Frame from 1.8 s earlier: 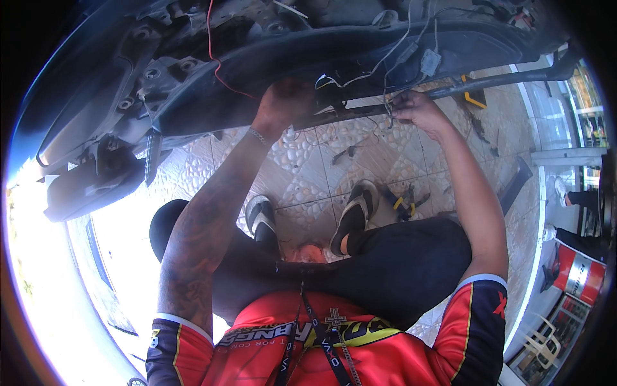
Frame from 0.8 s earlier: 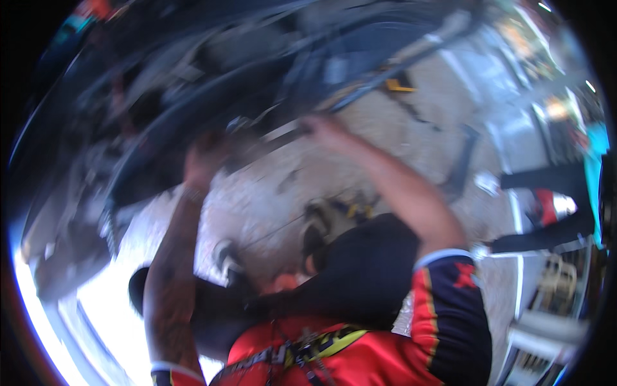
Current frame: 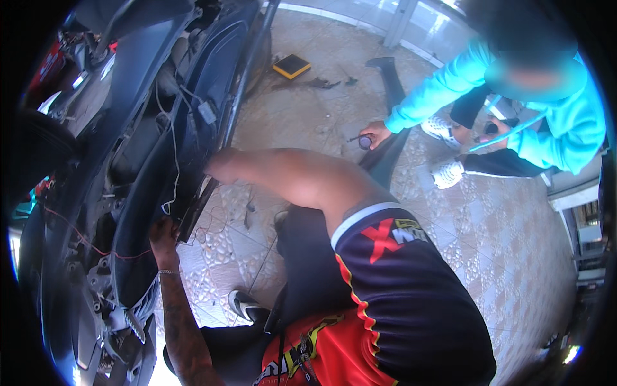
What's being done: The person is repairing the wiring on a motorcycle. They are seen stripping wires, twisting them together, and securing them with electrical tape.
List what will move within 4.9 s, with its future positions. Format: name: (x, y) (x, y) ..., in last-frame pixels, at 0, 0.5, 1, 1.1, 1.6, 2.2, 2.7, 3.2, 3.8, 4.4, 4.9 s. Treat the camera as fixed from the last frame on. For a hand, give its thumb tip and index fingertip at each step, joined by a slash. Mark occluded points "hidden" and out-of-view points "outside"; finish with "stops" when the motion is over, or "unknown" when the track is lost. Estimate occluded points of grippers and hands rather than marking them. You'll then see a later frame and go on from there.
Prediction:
red wire: (96, 249) (99, 260) (93, 268) (94, 268) (97, 266) (110, 255) (124, 230) (123, 224) (121, 231) stops
left hand: (169, 219)/(170, 219) (171, 221)/(172, 219) (173, 233)/(172, 231) (176, 237)/(173, 233) (170, 229)/(169, 226) (180, 223)/(178, 219) (189, 219)/(186, 218) (179, 215)/(182, 216) (173, 214)/(177, 216) (174, 215)/(173, 214) (168, 213)/(169, 212)
right hand: (221, 178)/(215, 175) (260, 140)/(263, 126) (303, 234)/(306, 233) (304, 240)/(308, 238) (315, 225)/(318, 224) (188, 179)/(184, 171) (168, 217)/(166, 213) (172, 204)/(172, 200) (172, 208)/(169, 204) (174, 207)/(170, 201) (168, 207)/(166, 200)

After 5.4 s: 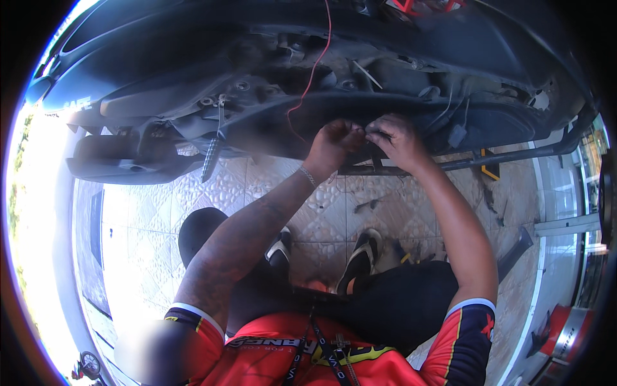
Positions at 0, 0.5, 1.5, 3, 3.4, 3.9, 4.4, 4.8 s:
red wire: (309, 82) (316, 78) (320, 76) (350, 82) (348, 83) (349, 83) (363, 76) (359, 78)

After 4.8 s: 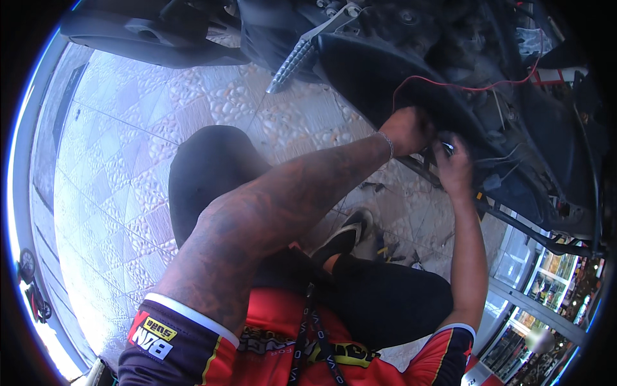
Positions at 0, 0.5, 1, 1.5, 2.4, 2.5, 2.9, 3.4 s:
red wire: (468, 89) (437, 69) (400, 51) (388, 60) (425, 72) (426, 71) (433, 69) (464, 84)
left hand: (432, 130)/(424, 130) (427, 133)/(422, 129) (418, 129)/(412, 127) (412, 134)/(407, 130) (417, 141)/(408, 134) (414, 141)/(406, 133) (416, 141)/(409, 133) (424, 145)/(419, 136)
right hand: (434, 140)/(439, 137) (457, 248)/(458, 244) (351, 291)/(352, 291) (361, 273)/(365, 271) (460, 259)/(473, 244) (455, 246)/(467, 225) (448, 179)/(456, 153) (462, 84)/(489, 74)

